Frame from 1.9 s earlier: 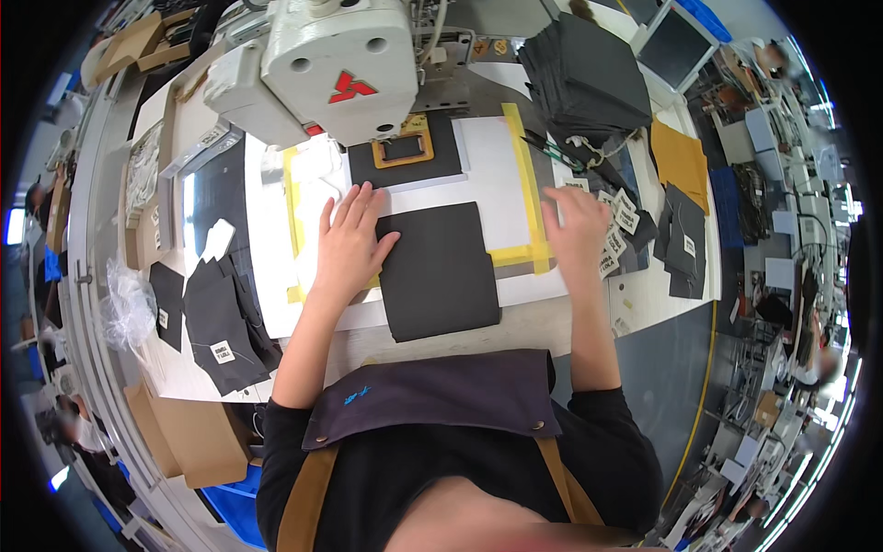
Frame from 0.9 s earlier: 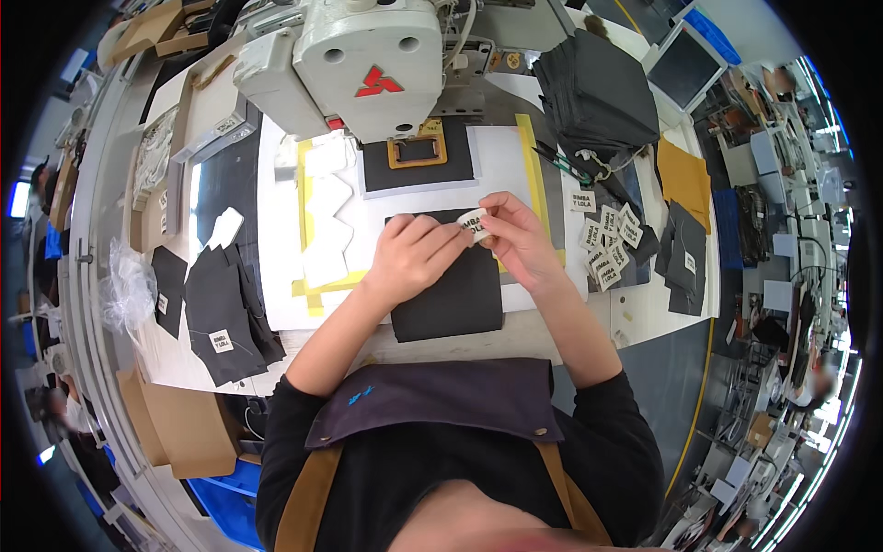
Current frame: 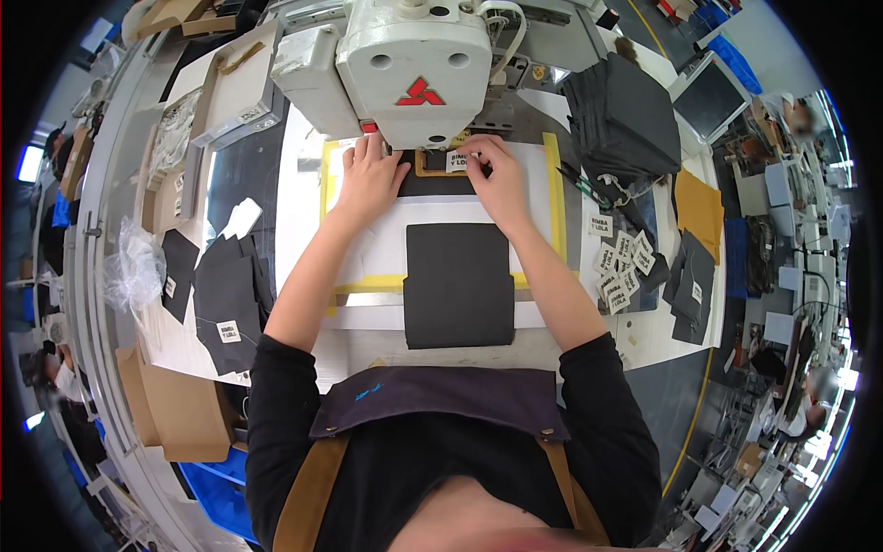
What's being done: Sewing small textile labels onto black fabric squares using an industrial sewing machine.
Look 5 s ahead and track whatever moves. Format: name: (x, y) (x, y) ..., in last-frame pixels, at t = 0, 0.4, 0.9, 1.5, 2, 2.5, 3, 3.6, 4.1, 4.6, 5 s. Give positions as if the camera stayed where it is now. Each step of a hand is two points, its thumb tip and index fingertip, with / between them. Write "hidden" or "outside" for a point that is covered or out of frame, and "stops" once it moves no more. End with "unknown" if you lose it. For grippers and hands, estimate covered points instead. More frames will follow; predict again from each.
white printed textile label: (459, 161) (458, 160) (450, 159) (441, 162) stops
left hand: (406, 167)/(399, 150) (409, 151)/(402, 137) (393, 151)/(382, 140) (388, 152)/(387, 144) (389, 181)/(389, 155) (442, 213)/(437, 167) (455, 213)/(448, 167) (457, 209)/(448, 171) (446, 209)/(451, 179) (422, 190)/(409, 150) (421, 185)/(410, 151)
right hand: (469, 159)/(463, 152) (467, 160)/(460, 154) (458, 161)/(455, 159) (456, 171)/(450, 167) (451, 168)/(449, 165) (450, 170)/(448, 165) (457, 182)/(460, 173) (457, 185)/(460, 169) (458, 191)/(451, 169) (455, 192)/(439, 168) (459, 192)/(444, 167)

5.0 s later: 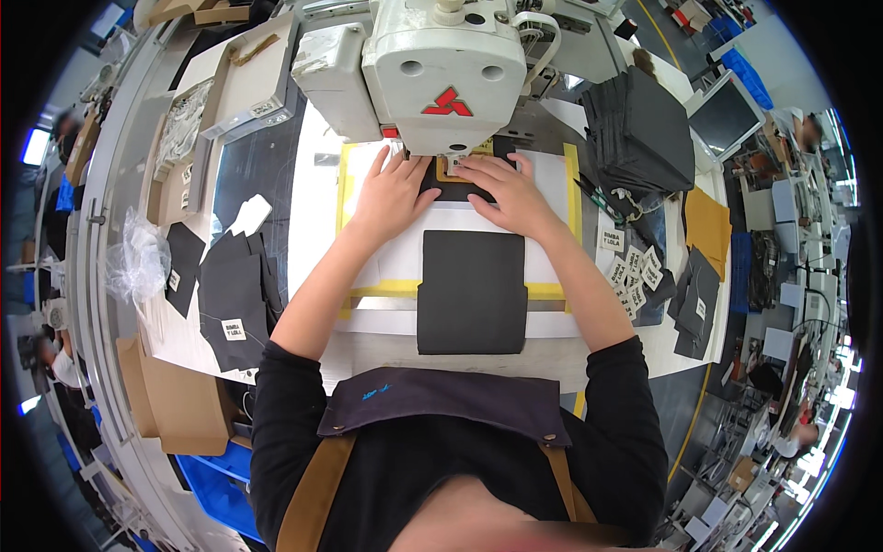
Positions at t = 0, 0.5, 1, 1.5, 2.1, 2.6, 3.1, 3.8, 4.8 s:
white printed textile label: (457, 166) (462, 163) (478, 161) (475, 156) (456, 159) (432, 162) (434, 158) (436, 150) (443, 151)
left hand: (434, 189)/(425, 154) (426, 185)/(425, 156) (412, 173)/(421, 154) (405, 163)/(402, 158) (390, 169)/(399, 159) (396, 186)/(416, 171) (416, 186)/(435, 175) (413, 186)/(420, 174) (419, 188)/(437, 177)

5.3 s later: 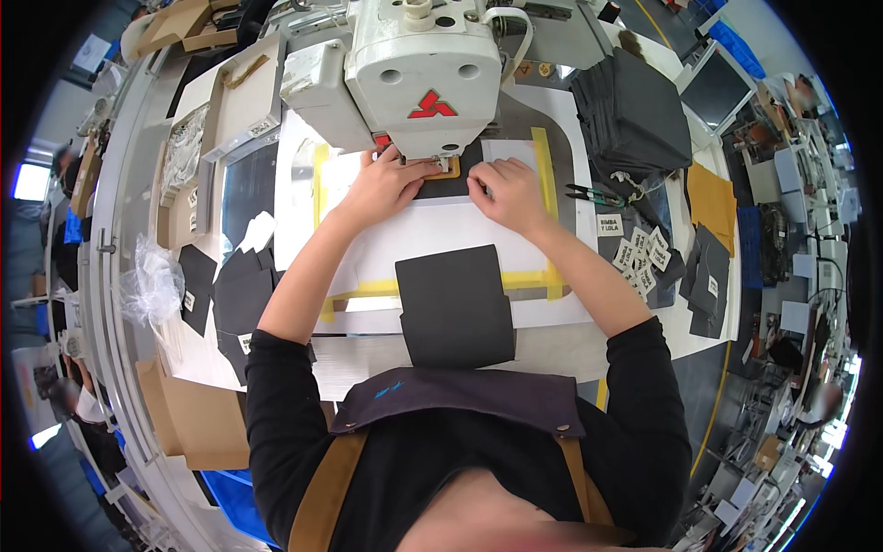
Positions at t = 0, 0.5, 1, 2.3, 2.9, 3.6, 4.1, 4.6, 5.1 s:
white printed textile label: (436, 164) (437, 162) (442, 163) (442, 163) (456, 171) (506, 265) (482, 300) (487, 295) (498, 289)
black fabric square: (440, 179) (440, 179) (440, 179) (459, 176) (459, 176) (493, 242) (461, 289) (466, 290) (478, 287)
green-handled thread snips: (595, 196) (595, 196) (595, 196) (595, 196) (595, 196) (595, 196) (605, 209) (553, 185) (499, 206)
left hand: (417, 181)/(434, 172) (410, 175)/(430, 161) (399, 188)/(395, 162) (432, 202)/(431, 196) (432, 187)/(435, 182) (453, 288)/(467, 280) (485, 334)/(491, 329) (501, 336)/(516, 326) (518, 331)/(529, 324)
right hand: (473, 180)/(480, 181) (473, 164)/(483, 168) (473, 170)/(478, 168) (480, 209)/(492, 185) (486, 193)/(490, 185) (547, 278)/(541, 272) (610, 211)/(609, 197) (550, 176)/(560, 185) (489, 209)/(502, 200)

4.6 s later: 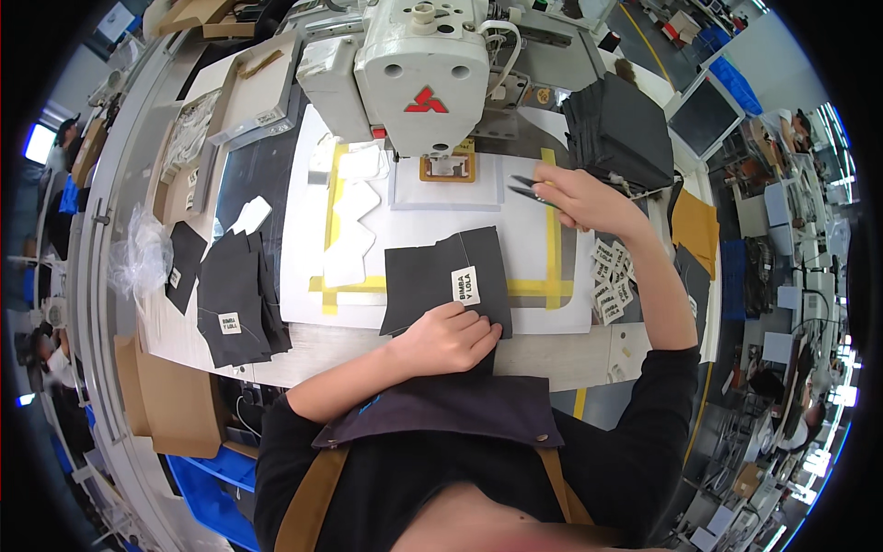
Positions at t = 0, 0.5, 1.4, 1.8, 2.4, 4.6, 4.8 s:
white printed textile label: (465, 286) (477, 285) (306, 271) (239, 266) (239, 311) stops
black fabric square: (446, 283) (457, 284) (424, 223) (236, 248) (238, 297) stops
green-handled thread snips: (537, 190) (485, 210) (550, 188) (561, 186) (547, 187) (556, 190) (556, 190)
small stack of white backing sheets: (345, 264) (345, 264) (345, 264) (345, 264) (345, 264) (384, 269) (384, 271)
left hand: (477, 336)/(493, 327) (494, 334)/(506, 327) (420, 203)/(444, 182) (195, 300)/(198, 292) (297, 273)/(299, 253) (394, 284)/(390, 244) (394, 286)/(389, 244)
right hand: (536, 185)/(545, 195) (476, 215)/(489, 208) (544, 191)/(553, 187) (556, 195)/(566, 178) (543, 207)/(545, 169) (413, 255)/(410, 260) (415, 259)/(410, 262)

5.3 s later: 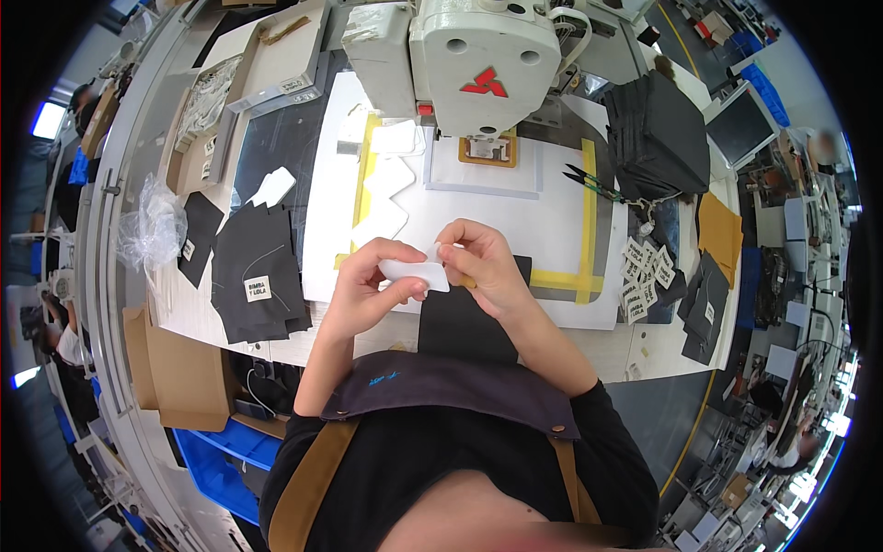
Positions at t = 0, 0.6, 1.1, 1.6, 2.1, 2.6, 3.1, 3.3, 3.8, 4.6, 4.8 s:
small stack of white backing sheets: (413, 275) (370, 234) hidden hidden hidden hidden hidden hidden hidden hidden hidden
thin white backing sheet: (432, 254) (473, 219) (484, 183) (484, 172) (490, 165) (487, 155) stops
left hand: (420, 285)/(415, 258) (381, 228)/(353, 183) (466, 194)/(476, 190) (463, 192)/(478, 179) (484, 213)/(490, 195) (469, 197)/(477, 177) (501, 197)/(499, 158) (502, 197)/(500, 158) (505, 195)/(500, 159) (498, 186)/(501, 160) (486, 200)/(495, 176)
right hand: (442, 248)/(445, 253) (499, 218)/(503, 222) (498, 198)/(501, 196) (485, 214)/(491, 185) (490, 222)/(503, 185) (474, 211)/(487, 174) (471, 211)/(481, 178) (471, 210)/(481, 179) (478, 214)/(487, 184) (485, 226)/(500, 193) (510, 260)/(526, 226)

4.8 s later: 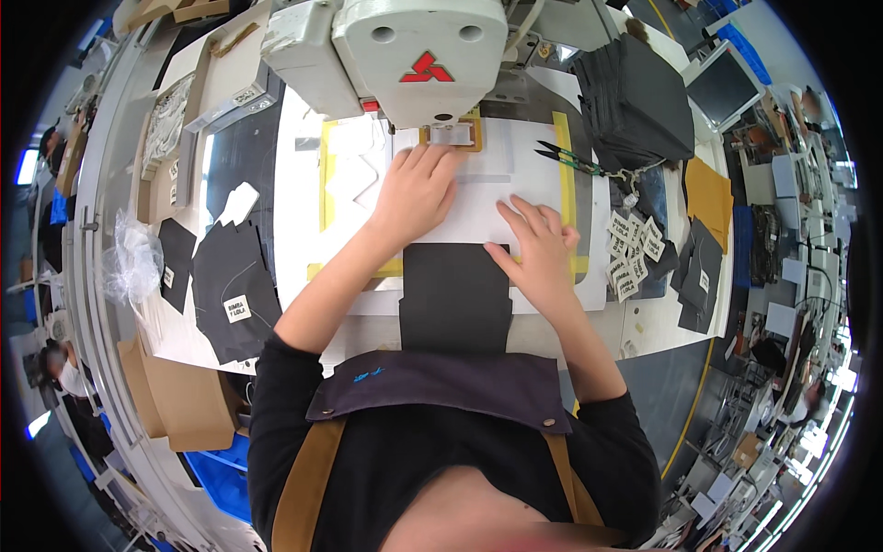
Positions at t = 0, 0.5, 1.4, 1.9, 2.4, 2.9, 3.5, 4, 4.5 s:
black fabric square: (455, 299) (458, 303) (456, 302) (466, 298) (519, 200) (525, 174) (454, 148) stops
left hand: (457, 189)/(464, 162) (464, 265)/(467, 250) (465, 267)/(484, 247) (479, 248)/(486, 243) (494, 254)/(511, 223) (466, 211)/(477, 204) (424, 184)/(433, 177) (412, 187)/(421, 168) (407, 194)/(396, 168)
right hand: (489, 248)/(503, 210) (499, 281)/(512, 255) (509, 265)/(519, 255) (510, 276)/(523, 264) (548, 212)/(578, 174) (541, 209)/(571, 153) (505, 173)/(503, 146) (492, 183)/(485, 170) (499, 182)/(489, 172)

